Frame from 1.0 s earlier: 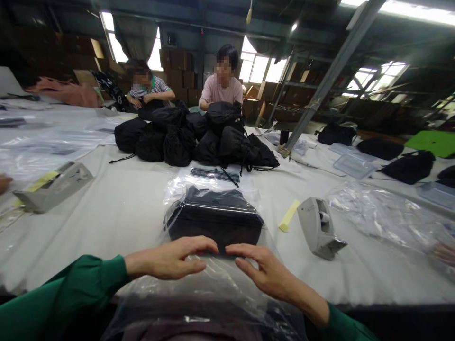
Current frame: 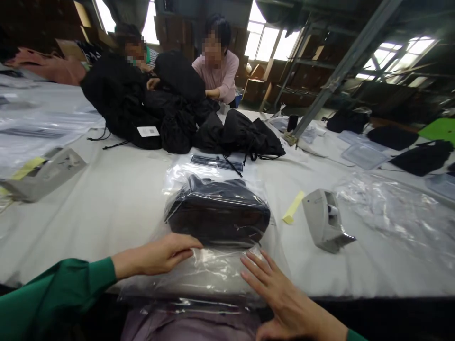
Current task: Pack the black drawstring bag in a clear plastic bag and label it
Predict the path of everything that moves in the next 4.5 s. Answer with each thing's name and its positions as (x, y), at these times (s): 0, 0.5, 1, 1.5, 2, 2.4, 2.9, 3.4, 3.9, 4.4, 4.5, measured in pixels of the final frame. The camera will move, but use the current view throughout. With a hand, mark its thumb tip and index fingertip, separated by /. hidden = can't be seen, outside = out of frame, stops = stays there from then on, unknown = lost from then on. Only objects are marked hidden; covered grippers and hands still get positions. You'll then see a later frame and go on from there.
black bag in clear plastic bag: (217, 218) (216, 219) (216, 219) (218, 214) (221, 216) (219, 217) (219, 213) (227, 212) (228, 212) (224, 215) (224, 214)
left hand: (192, 255)/(201, 256) (225, 299)/(241, 274) (231, 285)/(244, 262) (136, 282)/(163, 255) (147, 214)/(151, 224) (166, 198)/(169, 199) (217, 233)/(210, 218) (212, 203)/(211, 208) (215, 207)/(215, 205) stops
right hand: (259, 332)/(241, 274) (281, 316)/(256, 309) (285, 261)/(275, 262) (295, 248)/(285, 248) (302, 236)/(294, 234) (286, 224)/(278, 222) (285, 223)/(277, 224) (284, 217)/(279, 218) (385, 243)/(366, 241) (322, 244)/(336, 219) (288, 243)/(304, 214)

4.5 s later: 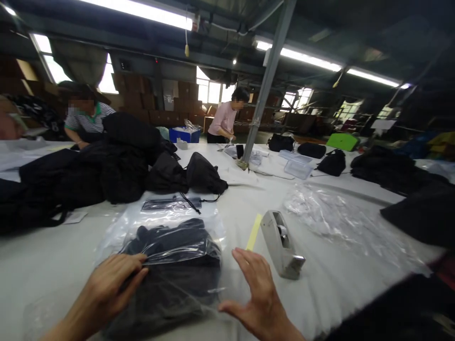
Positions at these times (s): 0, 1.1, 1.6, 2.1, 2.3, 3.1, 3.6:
black bag in clear plastic bag: (169, 273) (163, 259) (159, 265) (154, 272) (151, 276) (145, 280) (150, 271)
left hand: (143, 273)/(146, 268) (156, 276)/(179, 271) unknown
right hand: (228, 296)/(238, 253) (301, 245)/(301, 256) (309, 262)/(309, 268) (306, 274)/(303, 281) (303, 271)/(301, 277) (189, 291)/(197, 295) (198, 257)/(189, 241)

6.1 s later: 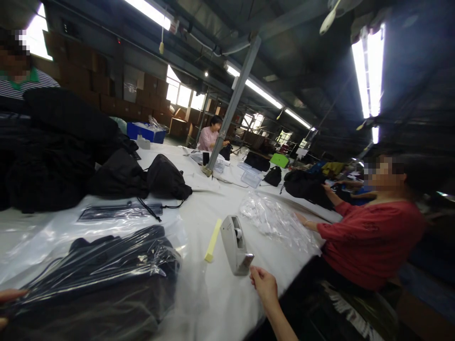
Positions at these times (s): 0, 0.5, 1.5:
black bag in clear plastic bag: hidden (96, 296) (53, 302)
right hand: (251, 265)/(249, 272) (248, 267)/(248, 269) (26, 286)/(38, 277)

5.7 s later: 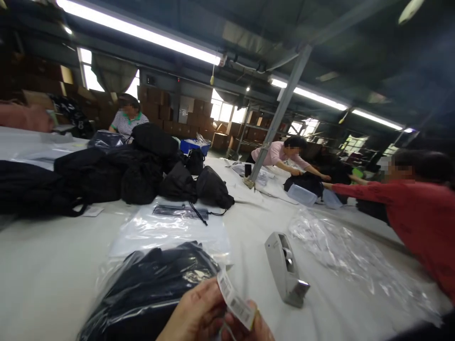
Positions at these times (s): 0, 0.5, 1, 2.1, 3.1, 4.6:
black bag in clear plastic bag: (153, 292) (153, 292) (153, 292) (153, 292) (153, 292) (161, 261)
yellow-backed label strip: (236, 301) (237, 318) outside (289, 335) (251, 270) (217, 228)
white barcode label: hidden hidden hidden (285, 331) (298, 274) (173, 248)
left hand: (220, 283)/(229, 282) (226, 296)/(217, 309) outside (278, 334)/outside (263, 249)/(255, 256) (154, 262)/(161, 260)

